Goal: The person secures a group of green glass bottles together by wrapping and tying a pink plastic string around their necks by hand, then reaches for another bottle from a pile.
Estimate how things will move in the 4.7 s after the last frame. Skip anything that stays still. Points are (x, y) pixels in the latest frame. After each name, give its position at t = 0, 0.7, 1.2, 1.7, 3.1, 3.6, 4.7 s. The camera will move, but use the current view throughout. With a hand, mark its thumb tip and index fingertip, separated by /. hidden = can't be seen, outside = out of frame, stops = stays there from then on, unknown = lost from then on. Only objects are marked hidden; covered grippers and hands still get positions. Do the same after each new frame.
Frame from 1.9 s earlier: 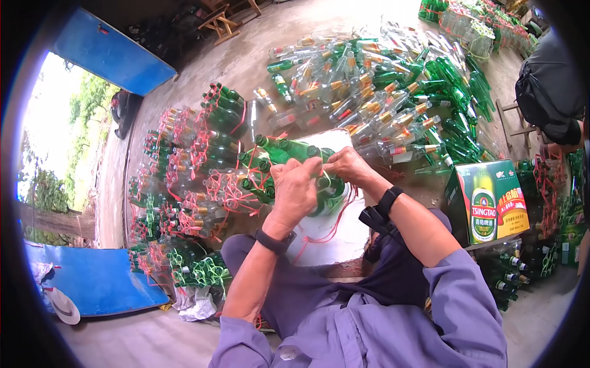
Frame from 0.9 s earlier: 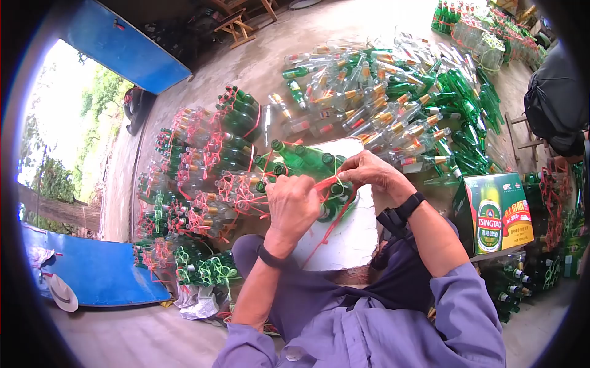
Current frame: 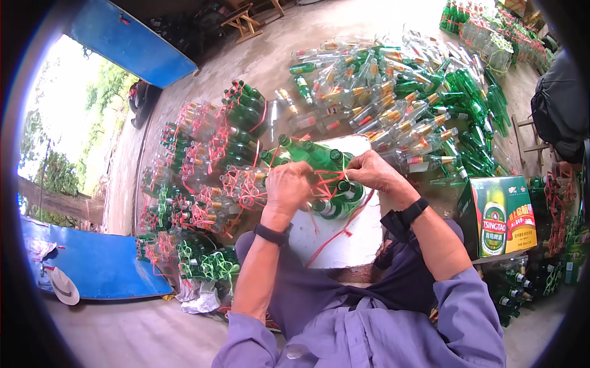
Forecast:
bundle of green glass bottles: (315, 177) (313, 178) (310, 180) (307, 181) (302, 182) (299, 180) (308, 178)
pink plastic string: (337, 179) (348, 179) (336, 192) (335, 197) (338, 202) (330, 199) (332, 181)
left hand: (306, 173)/(309, 170) (332, 200)/(312, 169) (296, 210)/(299, 175) (305, 221)/(300, 185) (321, 206)/(315, 178) (324, 202)/(319, 191) (316, 193)/(322, 181)
right hand: (346, 175)/(348, 177) (350, 173)/(367, 176) (341, 190)/(354, 195) (341, 197)/(347, 206) (344, 202)/(359, 208) (327, 186)/(334, 184) (325, 177)/(336, 179)

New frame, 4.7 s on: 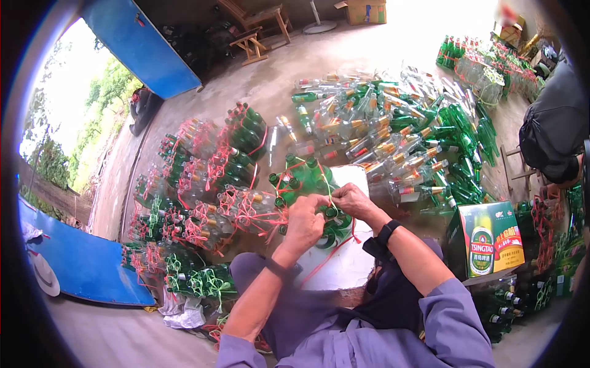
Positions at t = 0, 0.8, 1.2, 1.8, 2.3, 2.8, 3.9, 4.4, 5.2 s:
pink plastic string: (333, 204) (332, 206) (327, 207) (325, 207) (332, 206) (337, 214) (333, 221) (336, 216) (332, 219)
left hand: (318, 214)/(325, 203) (315, 212)/(314, 204) (305, 216)/(302, 210) (293, 207)/(295, 205) (307, 221)/(297, 200) (310, 231)/(304, 196) (323, 227)/(315, 196) (320, 224)/(315, 194) (318, 224)/(313, 198)
right hand: (326, 201)/(335, 204) (330, 203)/(341, 206) (333, 204)/(335, 206) (334, 204)/(338, 207) (344, 205)/(356, 216) (343, 214)/(356, 222) (336, 222)/(347, 225) stops

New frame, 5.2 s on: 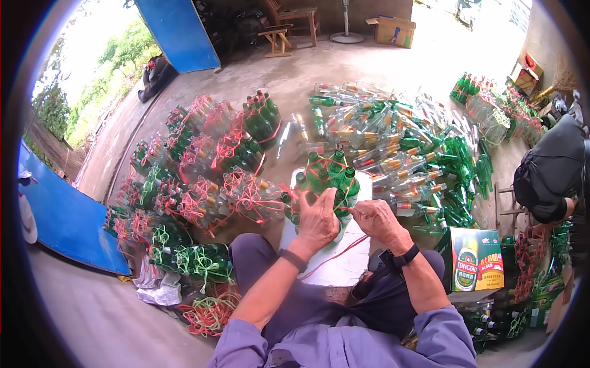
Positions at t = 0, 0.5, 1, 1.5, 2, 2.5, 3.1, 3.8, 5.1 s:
pink plastic string: (348, 211) (346, 215) (346, 209) (352, 207) (355, 206) (362, 205) (355, 201) (353, 198) (344, 191)
left hand: (332, 215)/(334, 189) (328, 217)/(334, 193) (323, 216)/(331, 192) (325, 215)/(330, 185) (327, 215)/(334, 186) (327, 217)/(337, 187) (327, 216)/(338, 187) (340, 206)/(353, 174) (317, 174)/(320, 167)
right hand: (351, 211)/(364, 216) (348, 215)/(355, 215) (335, 192)/(343, 191) (339, 190)/(348, 189) (341, 191)/(351, 190) (354, 191)/(362, 194) (346, 195)/(345, 195) (342, 192)/(351, 202) (350, 191)/(347, 198)

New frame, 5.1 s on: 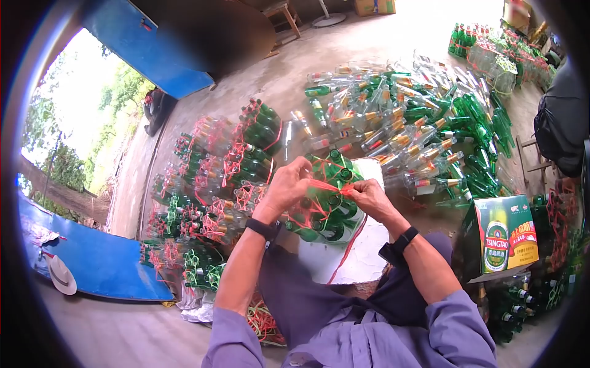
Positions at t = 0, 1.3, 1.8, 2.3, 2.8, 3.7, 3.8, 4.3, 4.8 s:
pink plastic string: (339, 190) (347, 201) (359, 202) (363, 204) (365, 201) (363, 209) (362, 207) (366, 190) (366, 186)
left hand: (306, 180)/(308, 171) (347, 212)/(328, 177) (342, 208)/(334, 180) (342, 208)/(333, 181) (341, 209)/(336, 185) (342, 209)/(340, 191) (341, 208)/(340, 191) (340, 208)/(343, 187) (341, 210)/(332, 181)
right hand: (344, 190)/(346, 197) (350, 202)/(359, 211) (360, 204)/(367, 210) (362, 204)/(372, 211) (364, 201)/(373, 206) (355, 190)/(360, 191) (351, 184)/(354, 182) (344, 166)/(354, 164) (347, 165)/(349, 168)

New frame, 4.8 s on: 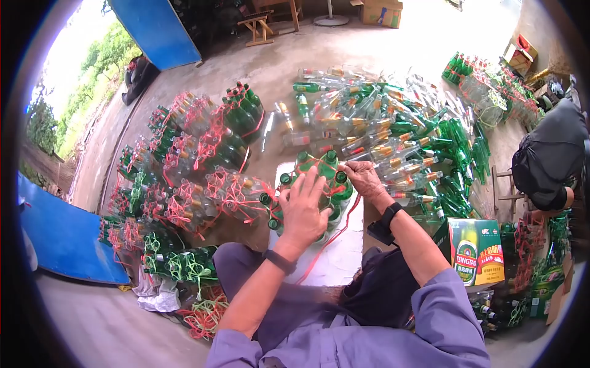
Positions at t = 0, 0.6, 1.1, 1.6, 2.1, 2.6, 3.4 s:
bundle of green glass bottles: (309, 193) (312, 205) (308, 211) (315, 206) stops
pink plastic string: (354, 191) (350, 204) (347, 217) (352, 222) (357, 227) (354, 221) (346, 220)
left hand: (328, 212)/(325, 181) (295, 227)/(280, 188) (299, 237)/(300, 206) (338, 219)/(336, 198) (339, 217)/(332, 201) (336, 218)/(330, 184) (338, 220)/(350, 188)
right hand: (339, 167)/(339, 171) (342, 183)/(343, 190) (340, 205)/(347, 209) (344, 210)/(339, 204) (348, 202)/(353, 202) (337, 201)/(345, 204) (337, 196)/(350, 204)

